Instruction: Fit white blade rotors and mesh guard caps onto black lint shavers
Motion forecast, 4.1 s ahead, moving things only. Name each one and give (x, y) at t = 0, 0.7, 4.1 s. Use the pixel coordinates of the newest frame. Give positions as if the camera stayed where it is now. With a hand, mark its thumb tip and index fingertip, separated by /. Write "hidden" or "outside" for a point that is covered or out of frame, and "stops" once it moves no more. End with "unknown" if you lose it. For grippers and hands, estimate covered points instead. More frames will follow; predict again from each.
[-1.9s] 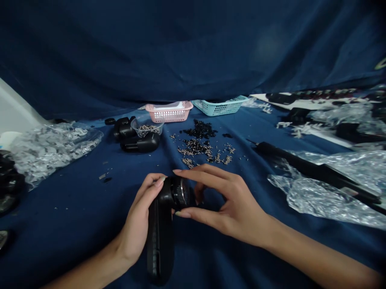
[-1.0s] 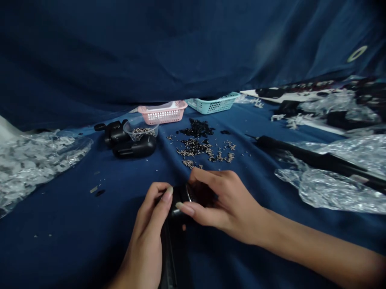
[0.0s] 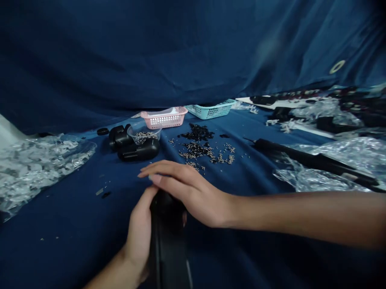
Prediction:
round mesh guard cap: (169, 201) (193, 195) (195, 201)
right hand: (152, 181)/(137, 182) (202, 223)/(177, 173) (176, 267)/(163, 194)

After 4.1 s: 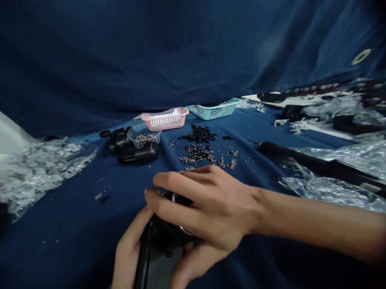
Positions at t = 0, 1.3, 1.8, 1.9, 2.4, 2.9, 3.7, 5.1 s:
black lint shaver body: hidden (156, 229) (155, 250) (156, 253) (162, 257) (158, 222) (160, 222) hidden
round mesh guard cap: (184, 218) (160, 183) (179, 209) (180, 210) (181, 212) (164, 182) (165, 181) hidden
right hand: outside/(153, 207) (149, 203)/(147, 170) (162, 249)/(160, 186) (166, 244)/(162, 189) (172, 240)/(162, 198) (163, 201)/(164, 164) (163, 210)/(157, 170) (167, 188)/(163, 174)

